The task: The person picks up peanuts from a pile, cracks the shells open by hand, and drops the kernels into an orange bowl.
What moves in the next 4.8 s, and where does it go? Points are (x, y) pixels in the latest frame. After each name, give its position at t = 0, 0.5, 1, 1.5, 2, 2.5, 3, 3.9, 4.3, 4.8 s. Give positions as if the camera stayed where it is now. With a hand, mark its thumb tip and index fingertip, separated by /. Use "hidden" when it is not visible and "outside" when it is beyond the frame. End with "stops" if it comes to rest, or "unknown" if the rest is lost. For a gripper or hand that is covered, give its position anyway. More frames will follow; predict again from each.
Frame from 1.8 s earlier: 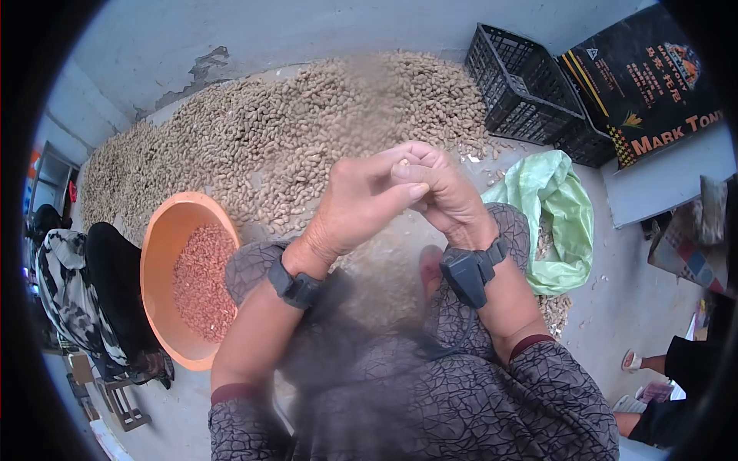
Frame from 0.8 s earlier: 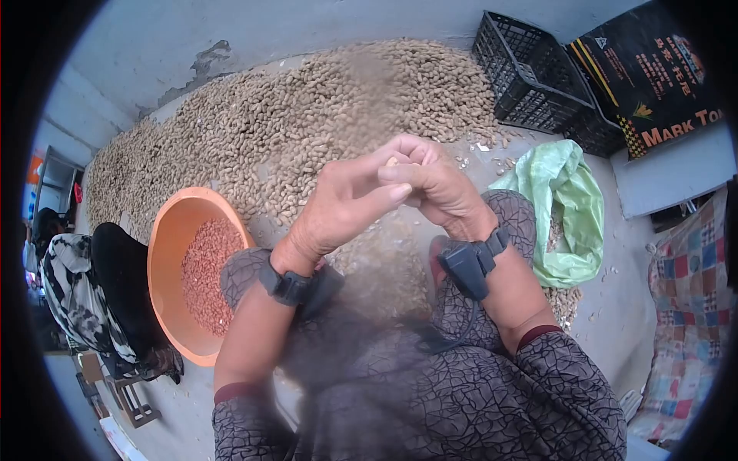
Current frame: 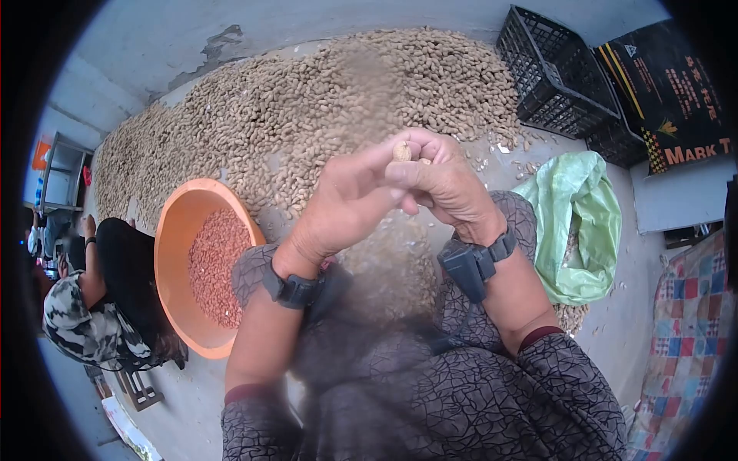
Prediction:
peanut pod: (401, 152) (398, 142) (414, 132) (403, 134) (403, 151) (414, 158) (391, 197) hidden hidden hidden
peanut pod: hidden hidden hidden hidden hidden hidden hidden (417, 168) (398, 154) (400, 157)
handful of unshelled peanuts: (424, 163) hidden hidden hidden (437, 152) (450, 144) (458, 163) (430, 190) (434, 184) (438, 177)
left hand: (411, 180)/(424, 156) (394, 149)/(415, 156) (412, 136)/(425, 127) (391, 124)/(410, 123) (388, 138)/(398, 154) (392, 140)/(407, 156) (399, 177)/(408, 200) (414, 159)/(422, 160) (382, 152)/(398, 149) (388, 156)/(401, 154)
right hand: (391, 165)/(392, 166) (386, 157)/(392, 163) (421, 127)/(415, 140) (414, 132)/(410, 135) (409, 159)/(415, 156) (418, 143)/(424, 154) (452, 123)/(433, 149) (421, 138)/(399, 171) (412, 157)/(401, 143) (411, 164)/(403, 150)

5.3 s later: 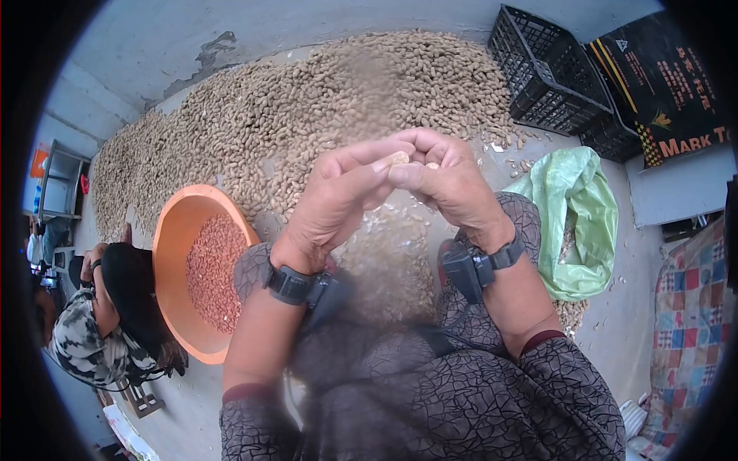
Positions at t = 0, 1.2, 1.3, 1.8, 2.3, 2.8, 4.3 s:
handful of unshelled peanuts: (432, 166) hidden hidden (431, 174) hidden hidden (429, 182)
left hand: (386, 156)/(407, 146) (407, 181)/(420, 168) (408, 179)/(422, 170) (394, 168)/(417, 159) (378, 168)/(401, 156) (376, 151)/(395, 154) (368, 155)/(383, 147)
right hand: (393, 170)/(385, 150) (395, 164)/(387, 162) (395, 160)/(388, 162) (391, 174)/(387, 165) (384, 171)/(383, 175) (391, 172)/(395, 167) (417, 146)/(409, 175)

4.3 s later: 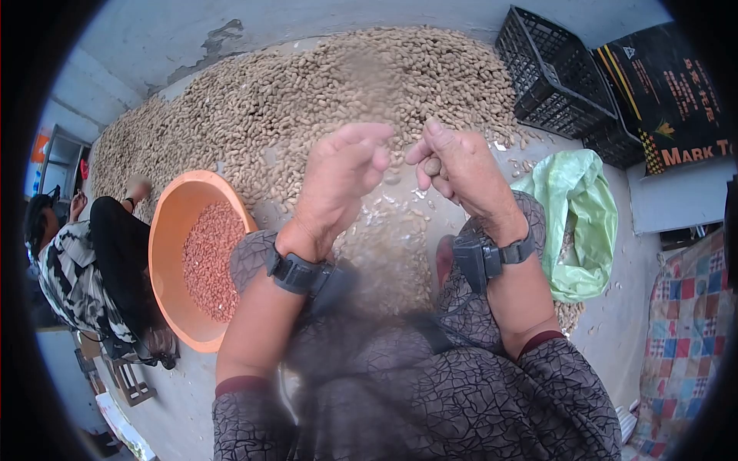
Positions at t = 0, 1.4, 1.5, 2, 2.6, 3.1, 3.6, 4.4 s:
peanut pod: hidden (409, 154) (409, 152) (411, 155) (407, 146) (397, 143) (392, 143) (415, 146)
left hand: (373, 137)/(389, 131) (408, 156)/(427, 150) (407, 154)/(426, 144) (409, 153)/(428, 157) (409, 147)/(428, 144) (384, 140)/(401, 138) (380, 135)/(391, 135) (413, 149)/(431, 141)
right hand: (423, 130)/(414, 160) (405, 159)/(393, 150) (406, 158)/(393, 148) (398, 163)/(396, 163) (401, 145)/(387, 148) (405, 139)/(395, 145) (399, 148)/(398, 143) (408, 150)/(395, 139)

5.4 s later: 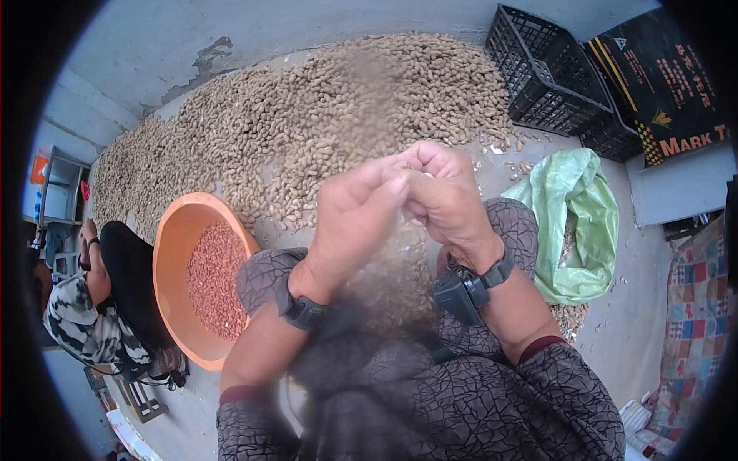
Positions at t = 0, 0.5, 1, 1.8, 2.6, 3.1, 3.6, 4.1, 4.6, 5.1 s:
peanut pod: hidden hidden hidden hidden (380, 164) (391, 177) (406, 183) (407, 172) (386, 167) (385, 166)
left hand: (404, 178)/(422, 158) (392, 170)/(411, 165) (387, 169)/(409, 164) (349, 158)/(366, 147) (371, 168)/(379, 157) (384, 183)/(395, 170) (413, 205)/(439, 179) (418, 194)/(439, 175) (378, 174)/(393, 156) (374, 176)/(392, 162)
right hand: (393, 170)/(397, 177) (381, 197)/(390, 184) (403, 164)/(396, 176) (396, 189)/(396, 186) (400, 159)/(387, 174) (400, 173)/(397, 152) (393, 197)/(378, 184) (405, 171)/(387, 177) (393, 170)/(392, 183) (390, 168)/(392, 180)

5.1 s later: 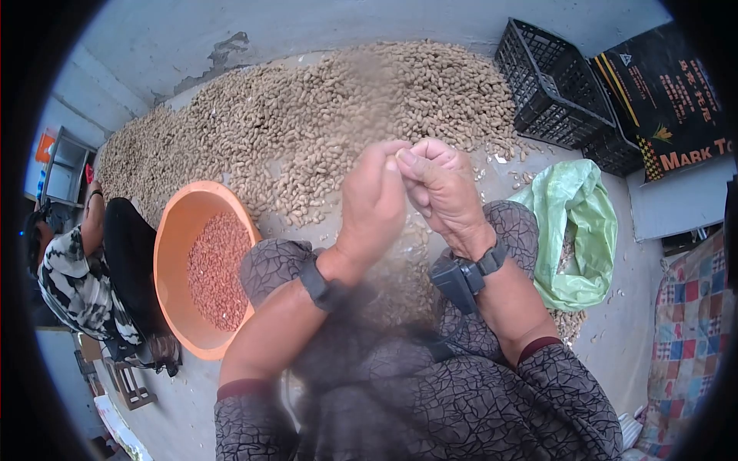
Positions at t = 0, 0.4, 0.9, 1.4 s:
left hand: (389, 162)/(406, 151) (388, 156)/(408, 146) (399, 163)/(418, 154) (413, 171)/(420, 187)
right hand: (405, 154)/(406, 166) (407, 146)/(405, 160) (396, 168)/(392, 169) (395, 171)/(408, 185)

